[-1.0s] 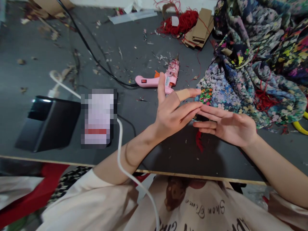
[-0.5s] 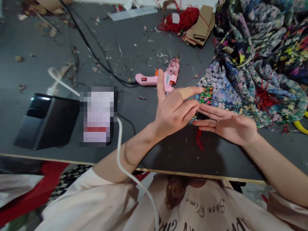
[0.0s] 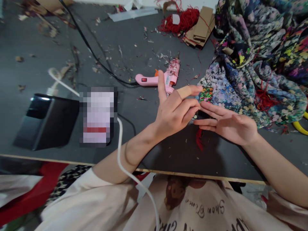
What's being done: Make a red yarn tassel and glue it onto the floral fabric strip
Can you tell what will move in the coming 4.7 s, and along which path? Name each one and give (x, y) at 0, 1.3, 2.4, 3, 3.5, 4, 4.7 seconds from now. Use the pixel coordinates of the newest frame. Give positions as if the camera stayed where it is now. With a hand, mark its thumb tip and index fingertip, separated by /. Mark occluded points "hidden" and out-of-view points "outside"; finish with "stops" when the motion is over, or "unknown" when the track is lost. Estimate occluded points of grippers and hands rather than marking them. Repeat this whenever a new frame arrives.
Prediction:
left hand: (197, 105)/(199, 105) (198, 107)/(196, 107) (191, 111)/(191, 115) (196, 109)/(193, 113) (200, 114)/(190, 118) (207, 125)/(210, 125) (205, 119)/(207, 123)
right hand: (230, 115)/(204, 104) (244, 115)/(203, 105) (221, 117)/(219, 119) (220, 116)/(218, 119) (219, 118)/(219, 119) (207, 128)/(214, 130) (207, 123)/(213, 129)

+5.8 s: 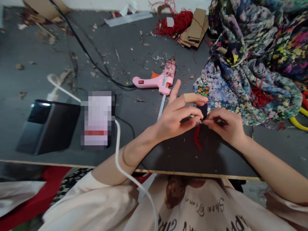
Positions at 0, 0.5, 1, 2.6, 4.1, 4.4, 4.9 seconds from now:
left hand: (199, 116)/(200, 118) (194, 110)/(190, 112) (193, 106)/(197, 106) (190, 105)/(191, 108) stops
right hand: (204, 121)/(207, 123) (224, 99)/(203, 105) (220, 108)/(194, 108) (219, 128)/(190, 105) (228, 107)/(193, 104) (226, 103)/(193, 105) (228, 100)/(194, 104)

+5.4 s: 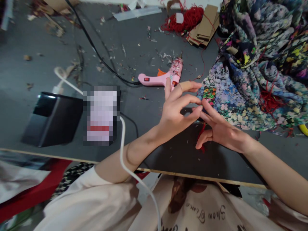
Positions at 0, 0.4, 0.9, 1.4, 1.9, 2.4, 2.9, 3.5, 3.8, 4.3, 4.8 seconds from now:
left hand: (201, 105)/(200, 107) (192, 102)/(192, 110) (196, 108)/(189, 114) (197, 107)/(204, 104) (191, 106)/(197, 110) (205, 114)/(206, 110) (210, 120)/(209, 119) (205, 117)/(206, 120) (204, 116)/(206, 120) (191, 110)/(191, 119) (187, 95)/(192, 88)
right hand: (228, 130)/(202, 99) (230, 126)/(206, 96) (230, 101)/(220, 91) (219, 110)/(212, 99) (220, 106)/(217, 109) (228, 103)/(223, 109) (207, 116)/(212, 149) (203, 116)/(206, 145) (203, 117)/(206, 146) (211, 143)/(225, 156) (206, 132)/(204, 133)

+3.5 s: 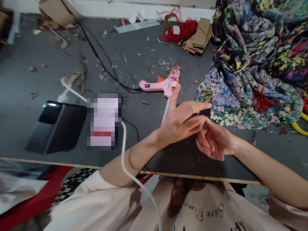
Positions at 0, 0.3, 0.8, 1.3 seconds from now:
left hand: (202, 118)/(203, 121) (202, 117)/(204, 121) (189, 113)/(190, 120) (185, 99)/(189, 93)
right hand: (201, 117)/(204, 144) (200, 118)/(205, 145) (208, 142)/(223, 154) (205, 133)/(203, 134)

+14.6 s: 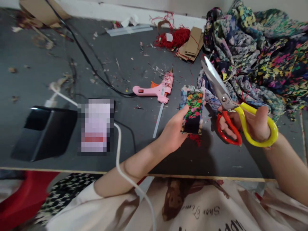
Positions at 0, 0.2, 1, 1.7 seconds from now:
floral strip with red tassel: hidden (195, 109) (207, 120) (209, 123)
scissors with yellow and red handles: (231, 105) (231, 110) (228, 113) (236, 112)
right hand: (267, 108)/(222, 115) (238, 117)/(222, 114) (216, 124)/(216, 126) (217, 125)/(221, 112)

